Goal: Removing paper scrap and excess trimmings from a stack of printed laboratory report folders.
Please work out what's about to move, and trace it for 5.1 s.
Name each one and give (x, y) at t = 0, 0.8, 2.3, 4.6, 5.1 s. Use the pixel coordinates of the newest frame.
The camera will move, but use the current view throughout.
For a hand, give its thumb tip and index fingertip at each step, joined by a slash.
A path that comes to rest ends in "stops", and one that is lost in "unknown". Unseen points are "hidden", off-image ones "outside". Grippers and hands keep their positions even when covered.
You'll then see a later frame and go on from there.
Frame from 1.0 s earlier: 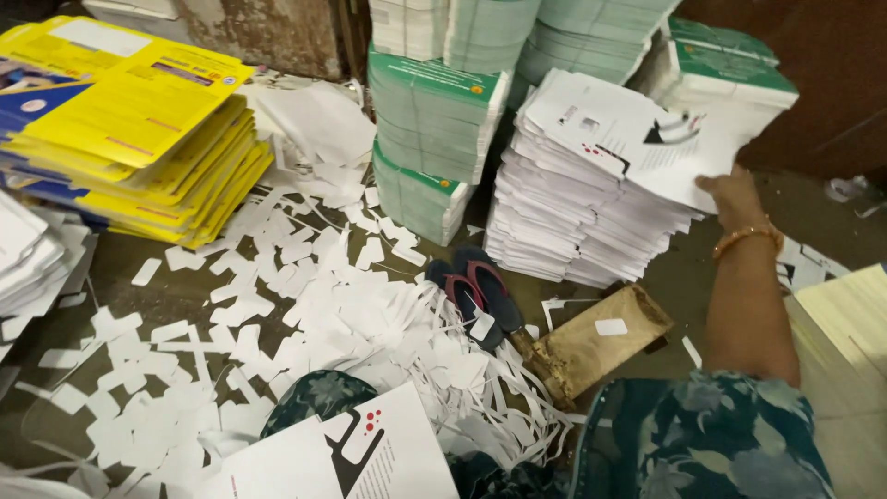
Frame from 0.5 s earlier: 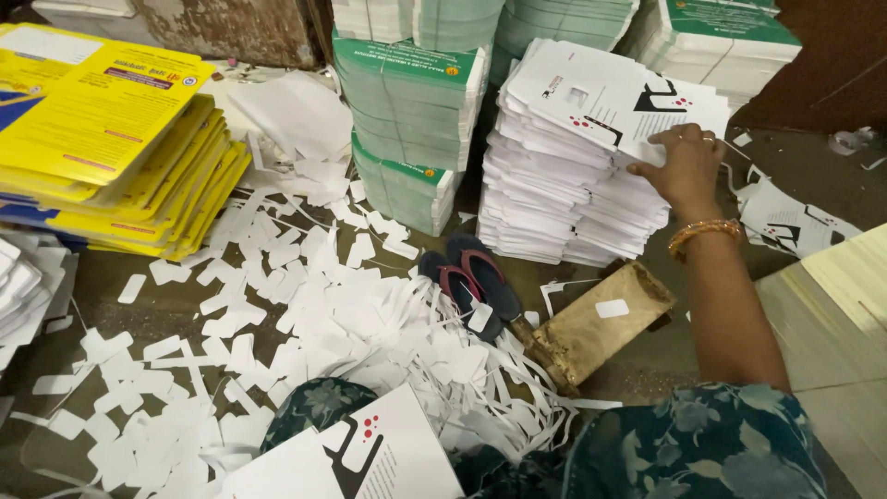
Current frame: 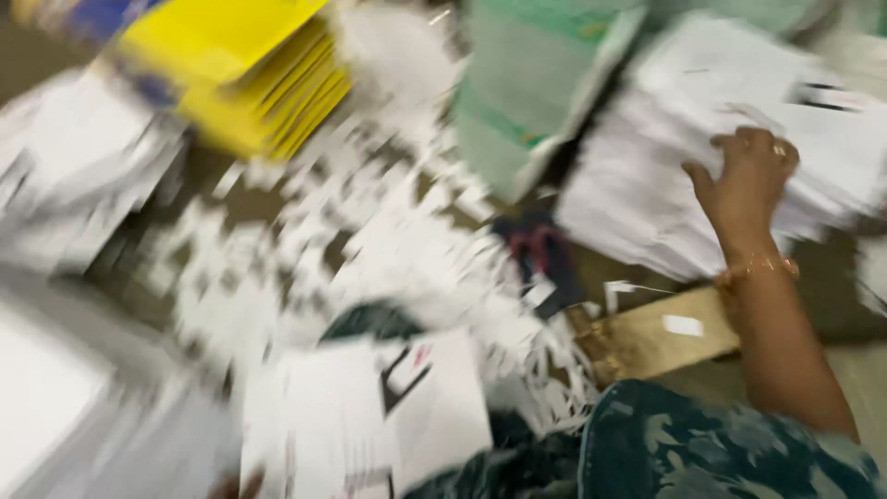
bunch of white printed lab report folders: (363, 413) (339, 453) (345, 443) hidden hidden
left hand: (255, 488)/(253, 462) outside outside/(339, 478) unknown
right hand: (675, 172)/(706, 154) (286, 382)/(321, 375) (304, 475)/(299, 435) unknown

